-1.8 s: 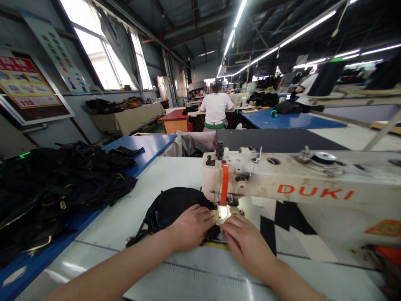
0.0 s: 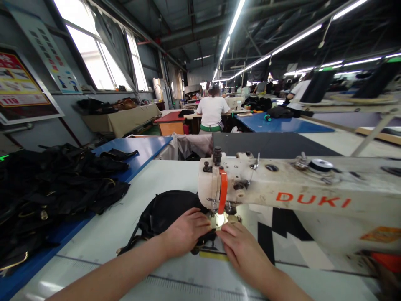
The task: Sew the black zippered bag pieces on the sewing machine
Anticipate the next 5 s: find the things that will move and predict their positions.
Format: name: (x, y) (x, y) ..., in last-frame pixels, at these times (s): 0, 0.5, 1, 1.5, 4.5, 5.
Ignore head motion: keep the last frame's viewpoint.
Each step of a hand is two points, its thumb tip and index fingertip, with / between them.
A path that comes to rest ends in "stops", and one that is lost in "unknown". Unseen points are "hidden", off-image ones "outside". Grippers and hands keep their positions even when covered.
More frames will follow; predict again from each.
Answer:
black zippered bag piece: (169, 213) (169, 214) (171, 203) (171, 204) hidden hidden
left hand: (204, 234)/(215, 230) (200, 239)/(214, 232) (199, 225)/(215, 220) (201, 224)/(213, 218) outside outside
right hand: (226, 241)/(216, 240) (223, 238)/(213, 235) (224, 232)/(215, 228) (226, 231)/(216, 226) unknown

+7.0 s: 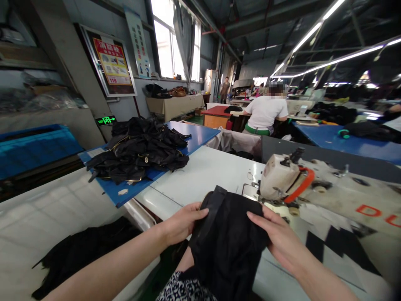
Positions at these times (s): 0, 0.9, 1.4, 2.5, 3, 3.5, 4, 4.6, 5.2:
black bag piece with gold zipper: (227, 242) (220, 196) (207, 195) (218, 225) (217, 237) (211, 171) (222, 198) (224, 196) (228, 192)
left hand: (212, 213)/(213, 215) (213, 212)/(219, 202) (206, 215)/(219, 216) (218, 211)/(216, 209) (217, 217)/(224, 202) (203, 184)/(218, 183) (233, 220)/(240, 215) (244, 220)/(245, 220) (247, 215)/(248, 217)
right hand: (247, 212)/(242, 201) (221, 225)/(219, 199) (238, 206)/(236, 193) (232, 214)/(221, 201) (229, 209)/(224, 211) (247, 187)/(245, 181) (246, 217)/(247, 218) (252, 217)/(253, 218) (275, 229)/(275, 231)

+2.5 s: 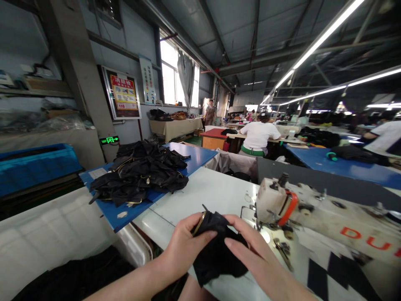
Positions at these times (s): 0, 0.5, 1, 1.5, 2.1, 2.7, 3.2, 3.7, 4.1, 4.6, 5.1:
black bag piece with gold zipper: (216, 247) (216, 258) (209, 194) (221, 220) (222, 219) (226, 214) (225, 213) stops
small black fabric strip: (318, 278) (318, 278) (318, 278) (318, 278) (318, 278) (318, 278) (320, 278) (336, 270) (337, 269) (332, 266) (305, 254)
left hand: (217, 232)/(214, 231) (216, 238)/(221, 223) (202, 206)/(215, 205) (232, 245)/(239, 239) (243, 244)/(244, 245) (246, 240)/(247, 241) (243, 239)/(246, 241) (240, 237)/(246, 239) stops
right hand: (228, 235)/(219, 222) (226, 230)/(222, 232) (241, 209)/(239, 203) (244, 242)/(246, 242) (251, 242)/(252, 243) (274, 255)/(274, 257) (325, 297)/(316, 290) (352, 280)/(353, 277) (353, 264)/(361, 275) (349, 245)/(354, 258) (337, 249)/(343, 255)

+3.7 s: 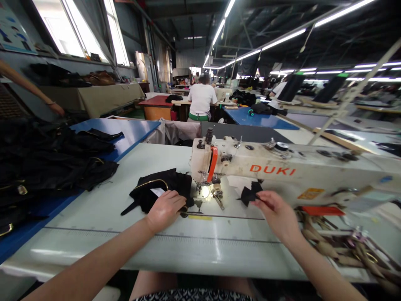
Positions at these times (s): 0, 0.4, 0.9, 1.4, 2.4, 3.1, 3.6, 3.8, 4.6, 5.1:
black bag piece with gold zipper: (161, 189) (162, 188) (161, 188) (161, 187) (161, 188) (161, 188) (160, 189) (160, 188) (160, 188) (152, 191)
small black fabric strip: (248, 196) (249, 195) (247, 193) (232, 193) (253, 188) (263, 201) (249, 217) (234, 221) (218, 226) (201, 226)
left hand: (181, 205)/(186, 204) (179, 204)/(187, 203) (180, 205)/(186, 203) (179, 205)/(185, 204) (180, 205)/(185, 205) (180, 205)/(185, 204) (180, 204)/(185, 204) (180, 205)/(184, 204) (180, 205)/(184, 204) (171, 208)/(178, 207)
right hand: (255, 200)/(256, 197) (256, 189)/(260, 193) (255, 175)/(257, 183) (249, 181)/(252, 183) (255, 172)/(252, 174) (250, 181)/(248, 183) (244, 190)/(239, 197) (240, 192)/(226, 197) (228, 221)/(224, 208) (206, 262)/(196, 244)

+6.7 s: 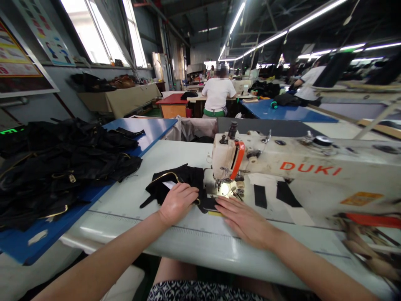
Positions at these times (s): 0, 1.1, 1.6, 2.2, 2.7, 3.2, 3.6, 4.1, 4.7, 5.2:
black bag piece with gold zipper: (175, 183) (189, 181) (189, 181) (189, 181) (190, 178) (191, 174) (191, 174) (191, 172) (190, 172) (172, 197)
left hand: (195, 198)/(199, 197) (212, 202)/(214, 200) (213, 202)/(215, 201) (210, 203)/(212, 202) (215, 196)/(216, 195) (215, 194)/(217, 192) (214, 194)/(217, 192) (214, 190)/(216, 188) (214, 189)/(216, 187) (196, 208)/(200, 203)
right hand: (227, 222)/(214, 209) (226, 207)/(219, 204) (227, 206)/(220, 205) (223, 205)/(217, 202) (225, 198)/(221, 196) (225, 195)/(221, 193) (227, 198)/(221, 196) (227, 196)/(223, 194) (230, 196)/(225, 194) (207, 209)/(201, 204)

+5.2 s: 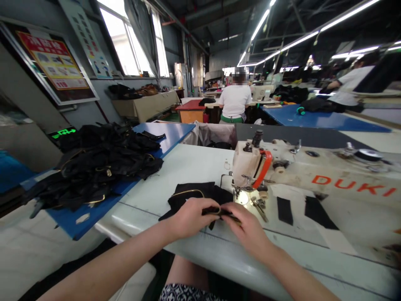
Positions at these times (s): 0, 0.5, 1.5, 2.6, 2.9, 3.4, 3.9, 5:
black bag piece with gold zipper: (194, 199) (200, 207) (171, 219) (190, 225) (191, 225) (196, 219) (193, 212) (190, 213)
small black fabric strip: (284, 210) (284, 210) (284, 210) (284, 210) (284, 210) (284, 210) (284, 210) (299, 206)
left hand: (217, 213)/(221, 209) (158, 201)/(163, 187) (196, 186)/(197, 187) (220, 202)/(216, 200) (222, 203)/(223, 205) (226, 205)/(222, 202) (225, 201)/(223, 198) (224, 202)/(222, 199)
right hand: (228, 215)/(222, 210) (227, 199)/(224, 198) (178, 203)/(177, 202) (228, 207)/(224, 212) (228, 208)/(225, 216) (236, 209)/(234, 212) (297, 226)/(284, 222) (306, 206)/(315, 219)

